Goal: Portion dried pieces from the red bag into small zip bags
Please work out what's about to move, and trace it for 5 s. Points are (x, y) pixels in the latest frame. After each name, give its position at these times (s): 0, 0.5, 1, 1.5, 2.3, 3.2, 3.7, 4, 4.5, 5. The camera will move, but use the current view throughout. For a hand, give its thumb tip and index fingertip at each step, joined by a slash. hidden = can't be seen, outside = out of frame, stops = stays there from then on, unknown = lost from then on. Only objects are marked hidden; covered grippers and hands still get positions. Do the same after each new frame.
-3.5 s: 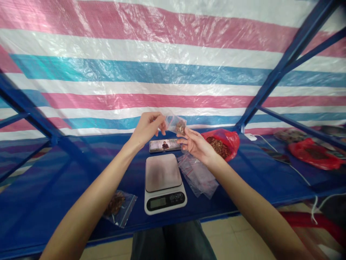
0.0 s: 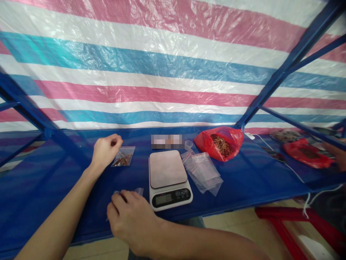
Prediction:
small clear zip bag of dried pieces: (128, 196) (145, 147) (161, 109) (165, 118) (166, 125) (170, 121) (168, 107) (189, 127) (193, 135) (232, 132)
left hand: (120, 138)/(119, 146) (142, 131)/(147, 137) (168, 107)/(159, 105) (163, 107)/(158, 109) (171, 120)/(169, 127) (172, 118)/(170, 111) (176, 110)/(173, 108) (195, 129)/(195, 127) (179, 136)/(181, 125) (129, 139)/(132, 143)
right hand: (118, 219)/(113, 206) (144, 144)/(148, 141) (166, 108)/(168, 109) (167, 115)/(168, 117) (166, 118)/(171, 122) (174, 116)/(173, 114) (190, 104)/(181, 109) (200, 125)/(194, 127) (202, 136)/(196, 138) (231, 132)/(232, 129)

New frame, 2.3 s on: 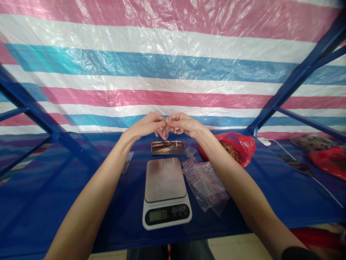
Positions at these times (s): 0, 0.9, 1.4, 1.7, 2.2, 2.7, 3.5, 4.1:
small clear zip bag of dried pieces: (165, 131) (170, 126) (167, 111) (190, 133) (195, 142) (242, 139) (236, 143) (239, 135)
left hand: (170, 125)/(168, 133) (171, 123)/(170, 115) (174, 115)/(172, 112) (194, 136)/(196, 134) (176, 145)/(180, 132) (127, 145)/(131, 148) stops
right hand: (163, 124)/(170, 127) (174, 121)/(172, 119) (190, 108)/(181, 113) (201, 132)/(196, 133) (203, 145)/(198, 146) (241, 139)/(243, 135) (236, 145)/(235, 145) (241, 130)/(239, 132)

